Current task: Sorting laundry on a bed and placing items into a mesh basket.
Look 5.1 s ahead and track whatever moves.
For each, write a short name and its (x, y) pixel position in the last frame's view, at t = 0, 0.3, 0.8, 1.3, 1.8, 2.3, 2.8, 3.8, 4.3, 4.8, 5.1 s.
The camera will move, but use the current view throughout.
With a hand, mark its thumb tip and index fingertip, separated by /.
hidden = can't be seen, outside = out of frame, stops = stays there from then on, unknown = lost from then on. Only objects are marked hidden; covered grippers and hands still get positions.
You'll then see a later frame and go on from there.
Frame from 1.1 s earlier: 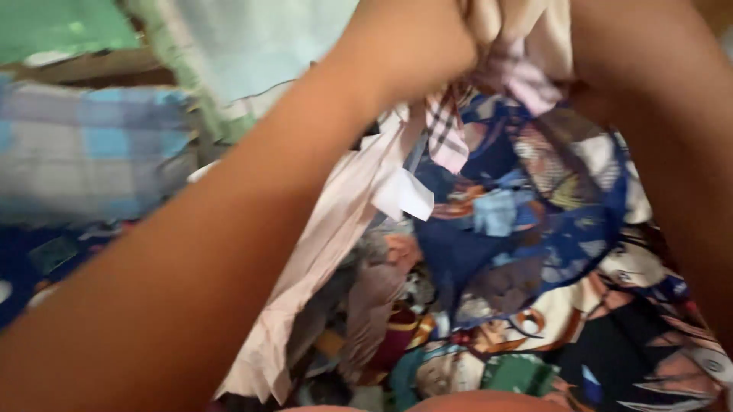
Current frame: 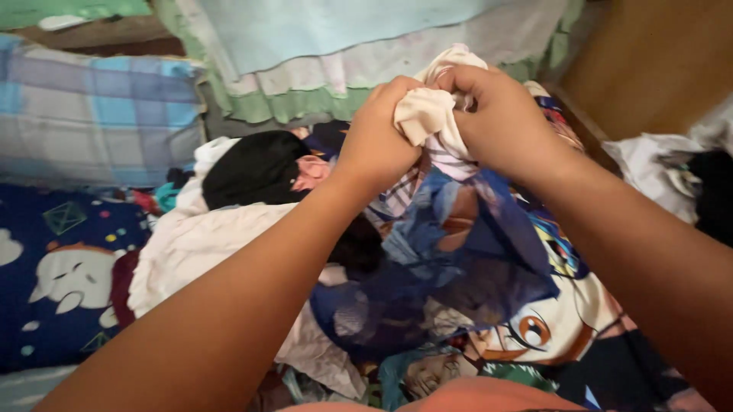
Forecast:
blue mesh laundry basket: (441, 269) (441, 269) (441, 269) (441, 269) (441, 269) (441, 269) (441, 269) (441, 269) (441, 269) (441, 269) (412, 287)
cream and pink plaid garment: (438, 124) (377, 130) (422, 228) (409, 253) stops
small black garment: (359, 246) (359, 246) (358, 210) (358, 207) (426, 182) (456, 237) (368, 309) stops
pale pink shirt: (223, 252) (223, 252) (223, 252) (223, 252) (223, 252) (241, 271) (235, 231) (224, 205) (124, 248) (198, 297) (198, 297)
blue-grey garment: hidden hidden hidden hidden hidden hidden hidden (260, 147) (255, 146) (312, 118) (369, 205)
left hand: (426, 125)/(424, 90) (379, 146)/(374, 112) (362, 214)/(341, 166) (371, 158)/(362, 156) (384, 155)/(361, 146) (372, 223)/(361, 227) (197, 87)/(219, 99) (30, 78)/(88, 85) outside/(39, 33) (279, 114)/(299, 107) (333, 215)/(346, 209)
right hand: (427, 113)/(432, 102) (384, 134)/(374, 111) (458, 223)/(447, 210) (418, 214)/(415, 165) (465, 178)/(459, 157) (416, 215)/(415, 178) (297, 263)/(282, 207) outside (371, 5)/(365, 11) (399, 8)/outside (372, 190)/(353, 170)

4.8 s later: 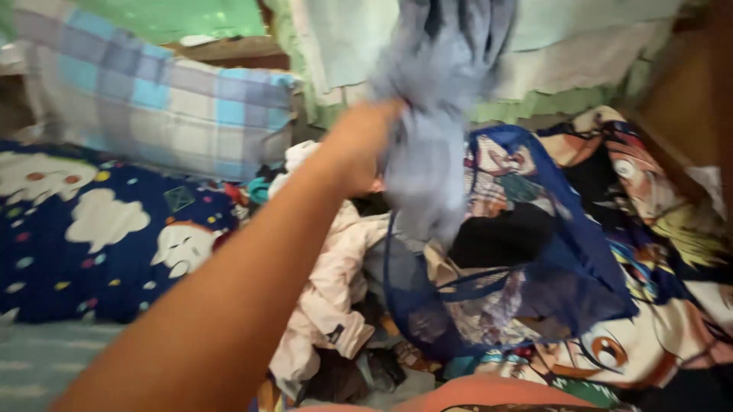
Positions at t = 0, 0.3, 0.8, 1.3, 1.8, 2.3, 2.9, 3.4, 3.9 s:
blue mesh laundry basket: (504, 252) (493, 274) (571, 247) (608, 226) (600, 243) (581, 249) (559, 250) stops
pale pink shirt: (332, 286) (332, 286) (332, 286) (332, 286) (332, 286) (332, 286) (332, 286) (265, 259) (179, 182)
blue-grey garment: (435, 109) (466, 189) (515, 249) (577, 230) (600, 315) (600, 315) (600, 315) hidden hidden
left hand: (415, 102)/(422, 101) (420, 204)/(431, 200) (473, 223)/(468, 224) (549, 148)/(533, 155) (515, 241)/(506, 235) (500, 242)/(488, 235) (433, 221)/(412, 219) (291, 252)/(282, 235) (309, 116)/(312, 106)
right hand: (525, 21)/(501, 16) (469, 178)/(451, 161) (568, 264)/(580, 262) (573, 260)/(524, 236) (562, 297)/(537, 286) (575, 329)/(521, 289) (530, 259)/(521, 255) (354, 229)/(356, 198) (362, 169)/(353, 158)

